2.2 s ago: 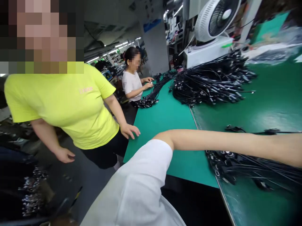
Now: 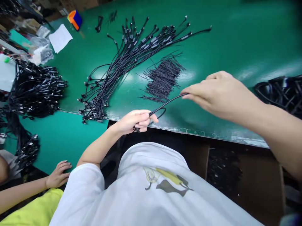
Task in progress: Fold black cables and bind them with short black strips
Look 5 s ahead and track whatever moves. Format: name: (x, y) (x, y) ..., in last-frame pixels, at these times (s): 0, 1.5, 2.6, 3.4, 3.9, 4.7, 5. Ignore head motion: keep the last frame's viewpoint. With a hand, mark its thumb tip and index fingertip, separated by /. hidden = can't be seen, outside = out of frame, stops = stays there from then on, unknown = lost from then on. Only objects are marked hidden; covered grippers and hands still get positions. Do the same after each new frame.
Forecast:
black cable: (166, 104) (158, 114) (167, 110) (167, 112) (170, 113) (166, 112) (162, 110)
left hand: (151, 113)/(156, 120) (163, 128)/(158, 115) (167, 115)/(167, 125) (164, 118)/(159, 121) (163, 124)/(159, 126) (166, 117)/(172, 117) (165, 110)/(164, 119)
right hand: (183, 94)/(184, 95) (169, 102)/(159, 107) (175, 84)/(166, 97) (175, 106)/(173, 102) (178, 99)/(178, 106) (168, 103)/(167, 102) (168, 105)/(160, 105)

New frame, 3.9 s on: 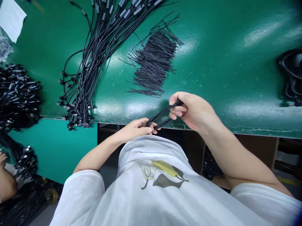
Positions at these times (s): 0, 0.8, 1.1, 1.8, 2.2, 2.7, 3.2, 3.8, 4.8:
black cable: (163, 115) (157, 116) (152, 112) (155, 125) (155, 125) (153, 107) (133, 84) (141, 109) hidden
short black twist tie: hidden hidden hidden hidden hidden hidden (182, 32) (141, 113) hidden
left hand: (155, 129)/(152, 129) (157, 126)/(166, 117) (155, 114)/(156, 119) (156, 127)/(151, 134) (156, 121)/(155, 133) (146, 108)/(145, 114) (132, 93)/(134, 100) (141, 113)/(146, 109) (147, 107)/(147, 100)
right hand: (172, 95)/(171, 105) (159, 105)/(157, 103) (159, 105)/(151, 104) (161, 123)/(166, 125) (163, 120)/(165, 122) (159, 98)/(160, 97) (189, 41)/(193, 43) (148, 118)/(144, 117) unknown

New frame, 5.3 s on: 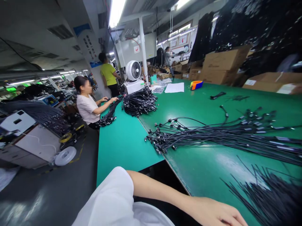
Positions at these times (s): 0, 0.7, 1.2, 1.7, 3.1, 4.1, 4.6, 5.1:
black cable: hidden outside (263, 225) outside outside hidden hidden hidden
short black twist tie: hidden outside (249, 225) outside outside hidden hidden hidden
left hand: outside outside outside/(253, 225) outside outside outside (202, 150)/(202, 145) (178, 122)/(176, 118)

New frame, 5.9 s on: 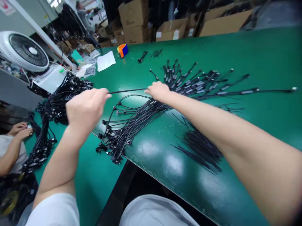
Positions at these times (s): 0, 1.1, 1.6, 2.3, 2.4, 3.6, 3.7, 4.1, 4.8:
black cable: (132, 90) (206, 218) (185, 172) (191, 198) (209, 220) outside outside outside (212, 172)
left hand: (110, 100)/(109, 100) outside (153, 163)/(164, 176) (184, 199)/(186, 190) outside/(203, 221) outside outside outside (222, 190)/(212, 193)
right hand: (143, 89)/(148, 91) outside outside/(258, 203) unknown

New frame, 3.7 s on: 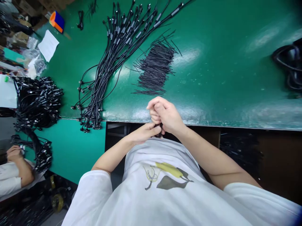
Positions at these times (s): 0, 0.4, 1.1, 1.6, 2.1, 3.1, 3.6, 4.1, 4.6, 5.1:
black cable: (159, 127) (165, 123) (153, 93) (155, 100) (156, 113) (153, 120) (154, 122) (156, 125) (154, 116) (155, 108)
short black twist tie: hidden hidden (179, 43) (164, 99) hidden hidden (156, 117) (155, 121) (157, 116) (158, 112)
left hand: (161, 127)/(163, 134) (166, 119)/(167, 128) (157, 100)/(157, 107) (156, 103)/(159, 97) (155, 122)/(162, 122) (153, 125)/(155, 127) (150, 121)/(158, 119) (148, 124)/(157, 126) (143, 113)/(158, 119) (157, 129)/(166, 125)
right hand: (155, 101)/(150, 106) (168, 87)/(166, 103) (178, 53)/(183, 56) (171, 94)/(169, 94) (156, 126)/(153, 125) (153, 125)/(160, 126) (156, 114)/(161, 121) (154, 119)/(159, 126) (157, 118)/(159, 124) (159, 110)/(161, 117)

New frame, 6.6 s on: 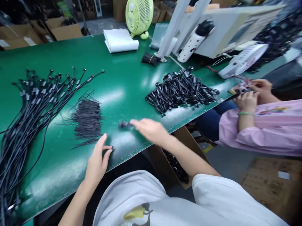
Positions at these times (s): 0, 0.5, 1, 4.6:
black cable: hidden hidden outside (60, 184)
left hand: (107, 152)/(106, 140) (46, 171)/(45, 161) outside (14, 215)/(47, 192)

